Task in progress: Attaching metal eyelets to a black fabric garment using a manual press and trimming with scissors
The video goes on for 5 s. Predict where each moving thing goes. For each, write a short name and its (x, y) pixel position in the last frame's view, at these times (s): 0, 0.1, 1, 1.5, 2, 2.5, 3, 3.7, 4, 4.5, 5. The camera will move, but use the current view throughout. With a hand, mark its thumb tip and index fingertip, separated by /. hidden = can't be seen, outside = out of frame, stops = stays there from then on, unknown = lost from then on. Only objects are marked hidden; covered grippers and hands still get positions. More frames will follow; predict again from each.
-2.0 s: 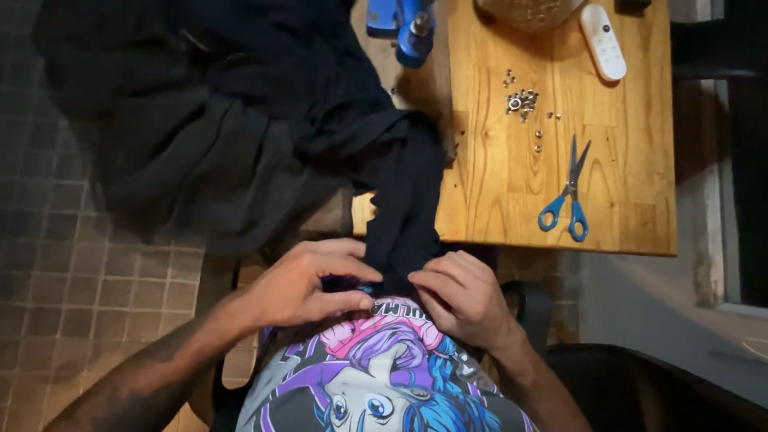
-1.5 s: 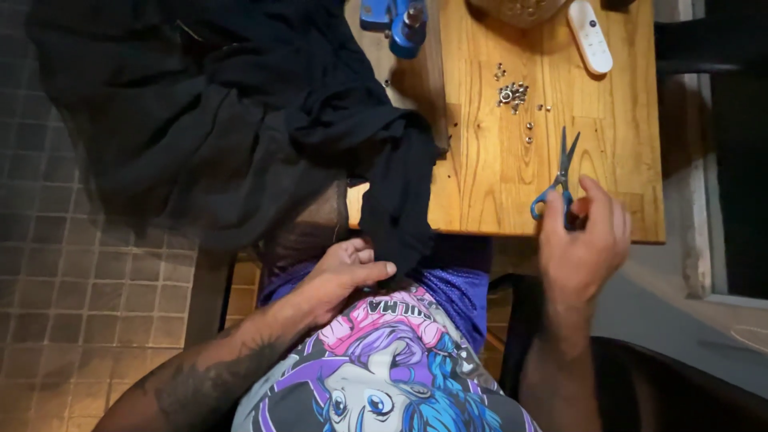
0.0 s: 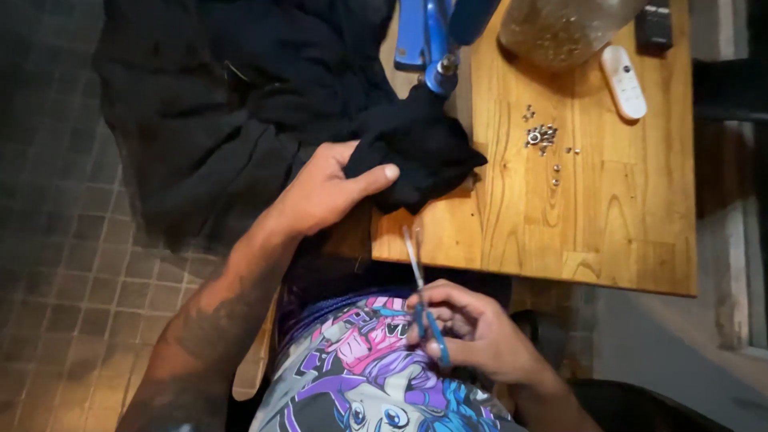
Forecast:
blue-handled scissors: (422, 300) (410, 300) (379, 295) (378, 294) (380, 292) (388, 287) (394, 286) (407, 290) (407, 280) (404, 269) (401, 298)
black fabric garment: (270, 108) (272, 109) (270, 134) (266, 135) stops
left hand: (393, 172)/(377, 184) (382, 179)/(361, 195) (358, 232)/(355, 234) (358, 238)/(338, 262) (372, 244)/(380, 239) (379, 251)/(361, 276) (384, 272)/(408, 243) (390, 292)/(414, 268) (394, 305)/(391, 303) (393, 319)/(402, 305) (366, 328)/(368, 301)
right hand: (422, 353)/(413, 307) (412, 353)/(403, 308) (379, 345)/(368, 304) (380, 343)/(371, 302) (381, 342)/(372, 302) (388, 335)/(379, 297) (402, 329)/(384, 302) (416, 333)/(402, 303) (420, 321)/(401, 294) (418, 307)/(399, 283) (414, 342)/(400, 312)

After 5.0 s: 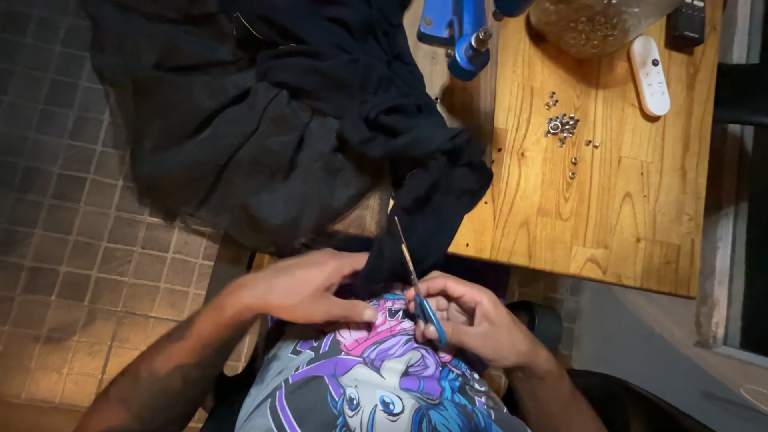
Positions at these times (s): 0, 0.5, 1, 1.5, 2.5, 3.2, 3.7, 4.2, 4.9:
blue-handled scissors: (416, 286) (410, 288) (411, 303) (409, 301) (396, 273) (407, 262) (411, 258) (417, 242) (583, 220)
left hand: (375, 313)/(376, 285) (390, 251)/(378, 258) (371, 236)/(359, 246) (372, 234)/(368, 239) (382, 230)/(371, 241) (389, 233)/(380, 236) (394, 238)/(379, 246) (395, 239)/(381, 246) (365, 234)/(370, 244)
right hand: (424, 330)/(409, 298) (415, 335)/(406, 301) (423, 352)/(405, 318) (419, 353)/(403, 316) (400, 319)/(386, 282) (403, 302)/(391, 266) (408, 299)/(398, 259) (417, 290)/(401, 253) (571, 255)/(592, 230)

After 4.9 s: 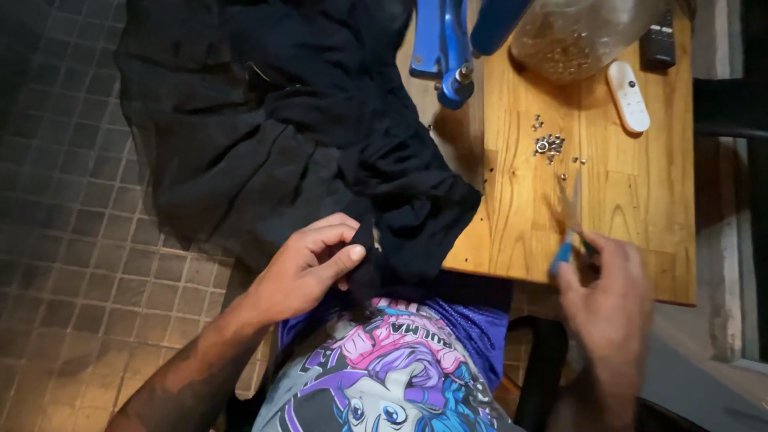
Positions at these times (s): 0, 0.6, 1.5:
blue-handled scissors: (570, 230) (597, 237) (597, 237)
small black fabric scrap: (362, 258) (459, 241) (611, 151)
left hand: (363, 251)/(369, 260) (456, 244)/(460, 239) (391, 95)/(395, 93)
right hand: (563, 265)/(581, 240) (481, 277)/(511, 216) (470, 209)/(480, 207)

